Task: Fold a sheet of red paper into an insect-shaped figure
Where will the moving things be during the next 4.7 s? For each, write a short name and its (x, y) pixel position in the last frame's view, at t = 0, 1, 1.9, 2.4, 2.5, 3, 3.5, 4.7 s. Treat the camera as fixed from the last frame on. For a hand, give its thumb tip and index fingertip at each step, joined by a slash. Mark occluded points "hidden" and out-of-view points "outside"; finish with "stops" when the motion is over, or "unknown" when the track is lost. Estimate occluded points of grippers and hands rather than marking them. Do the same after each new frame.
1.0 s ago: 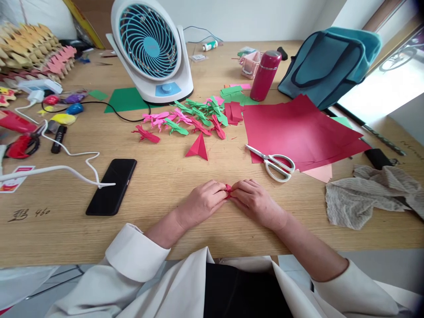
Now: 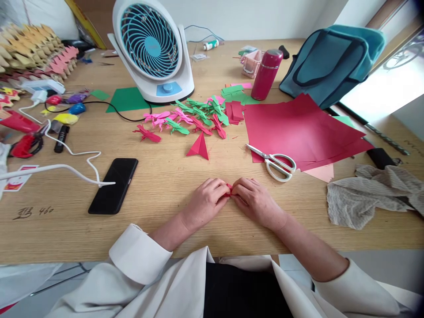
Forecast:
right hand: (233, 194)/(233, 198) (233, 193)/(233, 198) (234, 193)/(235, 198) (236, 191)/(237, 197) (237, 191)/(238, 197) (238, 193)/(240, 197) (239, 192)/(240, 197) (246, 198)/(232, 191)

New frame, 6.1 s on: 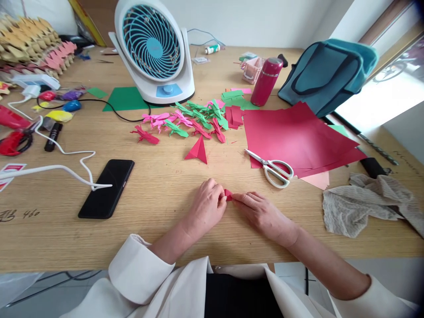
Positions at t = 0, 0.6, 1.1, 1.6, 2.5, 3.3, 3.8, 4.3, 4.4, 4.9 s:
left hand: (221, 196)/(222, 201) (220, 195)/(221, 200) (219, 197)/(221, 201) (218, 197)/(220, 201) (213, 199)/(218, 202) (222, 217)/(229, 198) (225, 217)/(229, 198) (227, 218)/(229, 198) stops
right hand: (242, 210)/(229, 206) (242, 210)/(227, 203) (242, 210)/(228, 204) (241, 213)/(224, 202) (236, 213)/(223, 202) (243, 213)/(226, 201) (248, 212)/(231, 203) (254, 212)/(240, 204) (249, 211)/(236, 202) (237, 218)/(234, 195)

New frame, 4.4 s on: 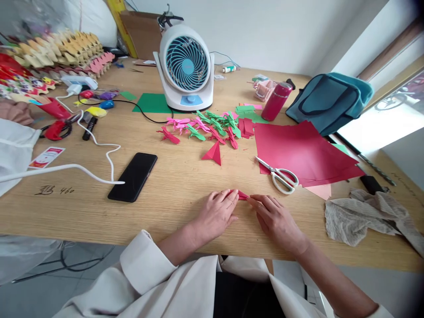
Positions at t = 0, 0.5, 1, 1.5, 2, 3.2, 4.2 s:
small folded red paper: (240, 196) (240, 195) (231, 193) (234, 193) (233, 193) (233, 195) (239, 195)
left hand: (237, 215)/(240, 197) (236, 217)/(239, 196) (240, 223)/(239, 195) (226, 213)/(231, 197) (226, 214)/(230, 197) (228, 214)/(228, 203) (235, 196)/(236, 194)
right hand: (258, 210)/(246, 200) (247, 215)/(244, 194) (238, 213)/(236, 195) (240, 214)/(237, 194) (240, 214)/(234, 196) (241, 212)/(235, 196) (239, 204)/(236, 194)

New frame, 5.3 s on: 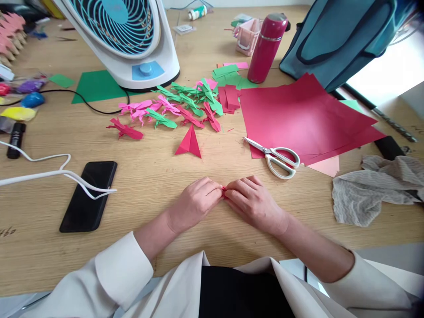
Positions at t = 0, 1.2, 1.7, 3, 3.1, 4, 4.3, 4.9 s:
left hand: (222, 196)/(224, 195) (216, 204)/(226, 196) (215, 199)/(222, 198) (216, 191)/(216, 194) (216, 191)/(216, 194) (211, 189)/(213, 194) (210, 189)/(211, 194) (217, 211)/(229, 193)

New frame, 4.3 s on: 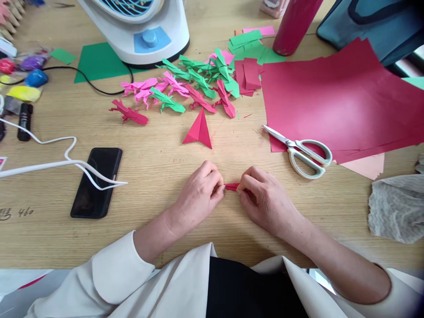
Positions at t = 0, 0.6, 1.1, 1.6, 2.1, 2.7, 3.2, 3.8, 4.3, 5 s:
small folded red paper: (231, 187) (239, 185) (242, 187) (241, 185) (241, 186) (242, 186) stops
left hand: (220, 185)/(220, 191) (226, 209)/(242, 191) (236, 219)/(240, 188) (240, 223)/(241, 189) (237, 224)/(241, 191) (237, 221)/(241, 188) (241, 223)/(241, 187) (243, 223)/(242, 186) (244, 224)/(242, 187) (246, 232)/(239, 185)
right hand: (243, 190)/(242, 196) (244, 188)/(243, 195) (250, 192)/(249, 200) (247, 191)/(244, 196) (249, 190)/(249, 195) (249, 193)/(244, 192) (256, 195)/(246, 193) (262, 198)/(249, 197) (264, 200)/(253, 201) (264, 204)/(244, 195)

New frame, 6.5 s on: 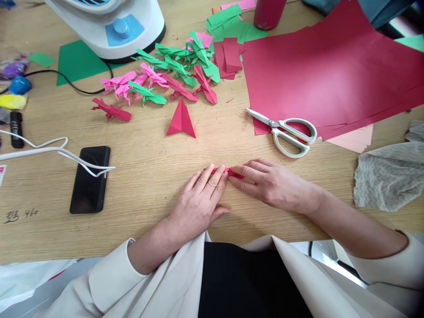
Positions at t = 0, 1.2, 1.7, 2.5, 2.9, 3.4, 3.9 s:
small folded red paper: (230, 173) (225, 176) (230, 165) (224, 168) (223, 169) stops
left hand: (229, 206)/(228, 174) (219, 178)/(223, 171) (231, 171)/(233, 161) (230, 168)/(224, 159) (229, 167)/(221, 166) (227, 163)/(223, 168) (214, 152)/(220, 171)
right hand: (245, 189)/(227, 181) (233, 180)/(232, 174) (231, 171)/(233, 176) (225, 169)/(228, 175) (224, 174)/(227, 177) (221, 178)/(230, 179) (221, 179)/(231, 181)

